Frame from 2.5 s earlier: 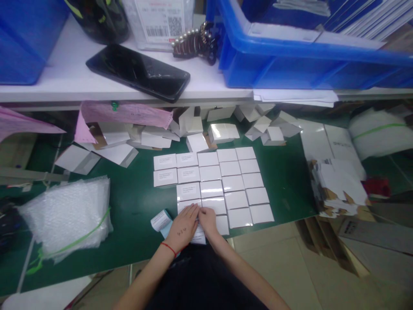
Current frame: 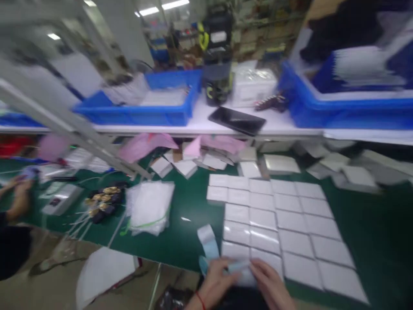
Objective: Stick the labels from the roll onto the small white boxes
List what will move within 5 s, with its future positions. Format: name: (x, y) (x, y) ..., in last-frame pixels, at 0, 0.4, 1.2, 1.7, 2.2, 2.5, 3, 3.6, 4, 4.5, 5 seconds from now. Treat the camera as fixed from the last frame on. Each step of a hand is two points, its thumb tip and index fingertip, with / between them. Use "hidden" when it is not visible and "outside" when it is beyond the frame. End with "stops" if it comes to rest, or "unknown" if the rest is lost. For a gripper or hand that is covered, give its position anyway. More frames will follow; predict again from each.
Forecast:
roll of white labels on light blue backing strip: (236, 270) (243, 271) (240, 267) (246, 274) (247, 276) (248, 276) (244, 271) (265, 284) (269, 284) (274, 278) (277, 278)
left hand: (244, 272)/(243, 269) (247, 267)/(244, 264) (236, 256)/(231, 258) (243, 272)/(249, 259) (245, 274)/(252, 259) (245, 273)/(253, 258) (240, 270)/(241, 252) (269, 286)/(266, 282) (247, 277)/(254, 260) (273, 267)/(262, 261) (275, 259)/(267, 268)
right hand: (251, 265)/(247, 266) (251, 266)/(251, 270) (248, 257)/(245, 264) (249, 258)/(246, 268) (250, 259)/(248, 270) (251, 258)/(249, 271) (244, 260)/(247, 276) (274, 283)/(268, 281) (281, 279)/(274, 278) (278, 270)/(270, 269) (282, 268)/(276, 270)

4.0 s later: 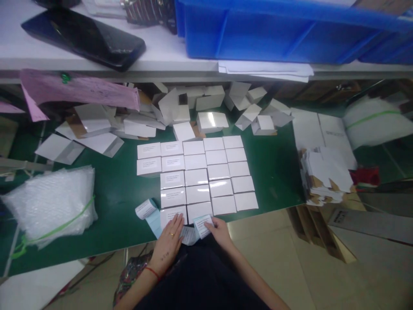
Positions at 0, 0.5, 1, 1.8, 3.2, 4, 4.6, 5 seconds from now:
roll of white labels on light blue backing strip: (197, 230) (199, 225) (201, 225) (203, 226) (206, 225) (200, 220) (199, 212) (202, 212)
left hand: (180, 234)/(184, 219) (197, 218)/(192, 217) (198, 212)/(195, 220) (198, 224)/(201, 219) (207, 228)/(209, 211) (200, 212)/(193, 219) (194, 194)/(190, 201) (199, 204)/(202, 196)
right hand: (205, 223)/(203, 223) (201, 218)/(199, 219) (204, 215)/(202, 218) (206, 211)/(206, 220) (209, 212)/(209, 223) (204, 212)/(202, 209) (204, 195)/(203, 198) (205, 194)/(203, 200)

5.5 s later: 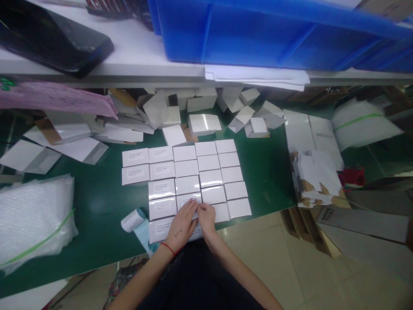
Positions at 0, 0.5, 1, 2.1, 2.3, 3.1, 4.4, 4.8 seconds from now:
roll of white labels on light blue backing strip: (196, 229) (196, 229) (192, 229) (189, 210) (189, 210) (193, 217) (194, 209) (189, 202)
left hand: (195, 218)/(198, 204) (194, 217)/(195, 202) (184, 212)/(182, 201) unknown
right hand: (198, 204)/(194, 211) (196, 203)/(195, 211) (194, 226)/(193, 225) (193, 184)/(192, 186) (193, 183)/(192, 188) (196, 184)/(192, 190) (196, 191)/(194, 189) (190, 169)/(191, 172)

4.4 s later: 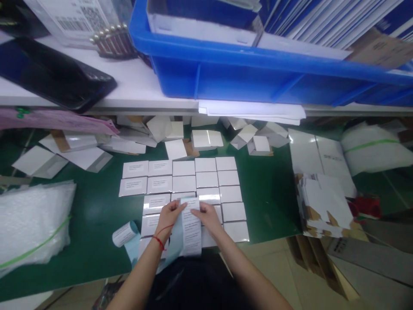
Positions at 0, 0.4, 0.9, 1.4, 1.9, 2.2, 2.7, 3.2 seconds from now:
roll of white labels on light blue backing strip: (187, 231) (182, 222) (181, 217) (183, 218) (185, 222) (185, 223) (183, 219) (181, 215)
left hand: (186, 203)/(181, 208) (183, 188)/(181, 192) (182, 181)/(177, 190) (177, 186)/(178, 185) (187, 192)/(191, 183) (186, 192)/(192, 183) (176, 191)/(181, 182) (183, 182)/(181, 184)
right hand: (191, 211)/(190, 208) (187, 187)/(188, 189) (187, 181)/(189, 188) (191, 181)/(190, 187) (192, 183)/(190, 189) (192, 183)/(191, 190) (188, 188)/(188, 192) (184, 185)/(185, 183)

